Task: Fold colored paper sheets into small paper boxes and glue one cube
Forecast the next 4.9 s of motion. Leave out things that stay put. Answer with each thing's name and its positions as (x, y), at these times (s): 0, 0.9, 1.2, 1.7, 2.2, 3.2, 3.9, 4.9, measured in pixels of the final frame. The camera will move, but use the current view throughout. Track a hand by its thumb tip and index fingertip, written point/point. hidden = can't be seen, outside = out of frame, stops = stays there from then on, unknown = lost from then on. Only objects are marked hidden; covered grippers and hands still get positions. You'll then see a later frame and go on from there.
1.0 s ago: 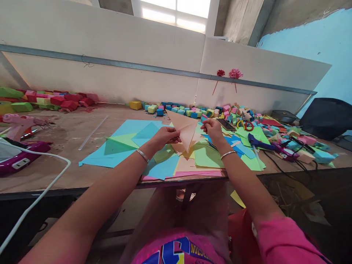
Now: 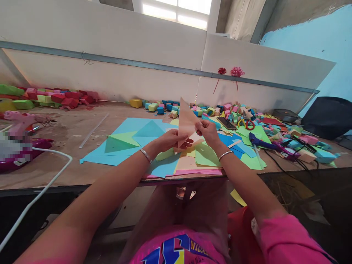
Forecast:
peach square paper sheet: (186, 123) (191, 127) (190, 129) (185, 137) (186, 139) (185, 139) (184, 140) (180, 140)
left hand: (189, 136)/(190, 139) (187, 135)/(184, 139) (184, 136)/(180, 137) (180, 143)/(177, 140) (176, 148)/(176, 146) (174, 145)/(177, 148) (177, 153)/(175, 156) (175, 154)/(174, 155)
right hand: (196, 122)/(197, 128) (197, 125)/(200, 128) (198, 126)/(202, 129) (197, 138)/(199, 139) (195, 141)/(196, 133) (194, 141)/(196, 141) (194, 141)/(195, 141) (190, 144)/(185, 143)

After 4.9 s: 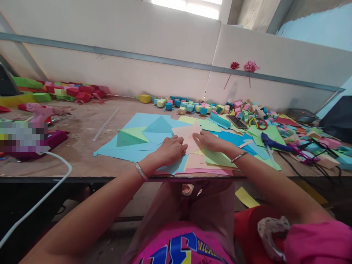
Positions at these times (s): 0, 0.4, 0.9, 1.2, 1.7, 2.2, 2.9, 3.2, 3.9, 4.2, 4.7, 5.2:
right hand: (198, 142)/(193, 140) (199, 145)/(188, 142) (196, 142)/(189, 139) (198, 141)/(190, 137) (196, 140)/(191, 136) (197, 141)/(190, 135) (197, 137)/(190, 132) (195, 135)/(190, 131) (195, 137)/(193, 137) (195, 136)/(193, 134) (197, 135)/(194, 132) (195, 131)/(195, 130)

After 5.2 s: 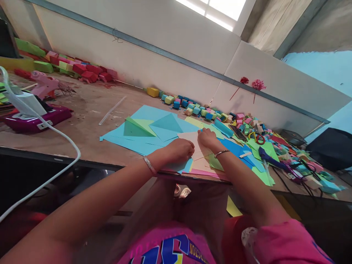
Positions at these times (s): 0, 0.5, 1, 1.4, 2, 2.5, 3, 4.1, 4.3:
peach square paper sheet: (194, 142) (196, 142) (199, 143) (199, 143) (200, 144) (203, 146) (204, 141) (203, 118) (204, 118)
left hand: (192, 153)/(189, 159) (191, 154)/(189, 159) (194, 155)/(193, 156) (195, 153)/(193, 154) (199, 147)/(197, 138) (200, 149)/(201, 136) (201, 135)/(199, 134) (207, 135)/(197, 110) (209, 136)/(198, 110)
right hand: (201, 134)/(199, 133) (203, 129)/(200, 127) (201, 132)/(200, 127) (201, 132)/(200, 124) (201, 132)/(203, 122) (208, 131)/(207, 127) (211, 127)/(209, 124) (211, 122)/(210, 125) (212, 121)/(211, 125)

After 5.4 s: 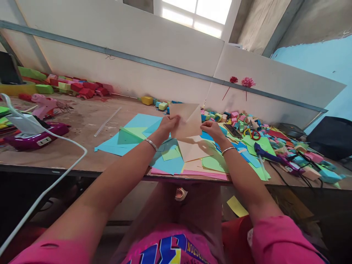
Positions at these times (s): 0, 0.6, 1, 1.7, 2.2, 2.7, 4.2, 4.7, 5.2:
peach square paper sheet: (186, 120) (191, 117) (195, 114) (192, 118) (193, 120) (193, 124) (192, 129) (190, 129) (191, 141)
right hand: (201, 128)/(202, 128) (201, 121)/(202, 122) (201, 122)/(203, 122) (201, 120)/(202, 125) (200, 121)/(206, 128) (204, 119)/(206, 117) (201, 120)/(201, 121) (202, 122)/(200, 123) (199, 139)/(201, 139)

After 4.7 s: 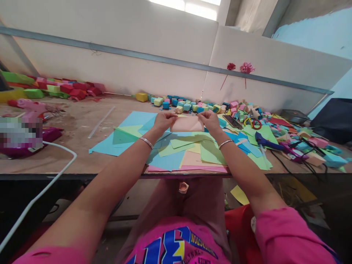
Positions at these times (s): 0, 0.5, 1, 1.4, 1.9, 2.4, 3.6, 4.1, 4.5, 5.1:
peach square paper sheet: (187, 124) (189, 136) (183, 137) (184, 138) (187, 139) (188, 139) (183, 142) (190, 141) (185, 142) (185, 142)
left hand: (178, 120)/(179, 118) (178, 133)/(176, 129) (173, 134)/(173, 131) (173, 137)/(175, 134) (185, 135)/(180, 138) (187, 141)/(180, 138) (180, 146)/(186, 137) (180, 146)/(187, 137) unknown
right hand: (199, 115)/(197, 117) (197, 133)/(199, 133) (195, 133)/(195, 134) (194, 135)/(194, 135) (194, 135)/(194, 135) (195, 135)/(194, 135) (185, 141)/(188, 139) (205, 142)/(204, 142) (188, 146)/(193, 144) (191, 144)/(193, 143)

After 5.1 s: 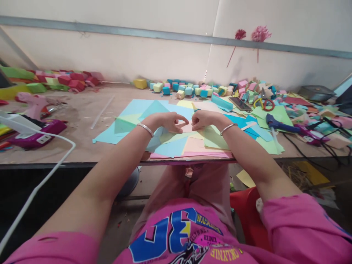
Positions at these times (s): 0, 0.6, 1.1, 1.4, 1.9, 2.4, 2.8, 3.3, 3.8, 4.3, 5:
peach square paper sheet: (187, 128) (182, 126) (183, 121) (182, 103) (183, 100) (187, 93) (177, 100) (178, 100) (184, 102) (179, 105) (179, 101)
left hand: (181, 133)/(188, 122) (171, 114)/(168, 110) (178, 121)/(176, 119) (174, 103)/(171, 98) (176, 102)/(174, 102) (167, 91)/(169, 101) (174, 101)/(174, 99) (175, 101)/(174, 100) (183, 102)/(179, 97) (175, 108)/(172, 103) (173, 107)/(169, 104)
right hand: (194, 130)/(196, 129) (194, 130)/(196, 129) (190, 114)/(189, 115) (192, 101)/(190, 104) (193, 98)/(189, 100) (201, 92)/(196, 93) (196, 96)/(194, 98) (189, 103)/(185, 101) (186, 106)/(192, 110) (192, 102)/(193, 102) (195, 106)/(193, 106)

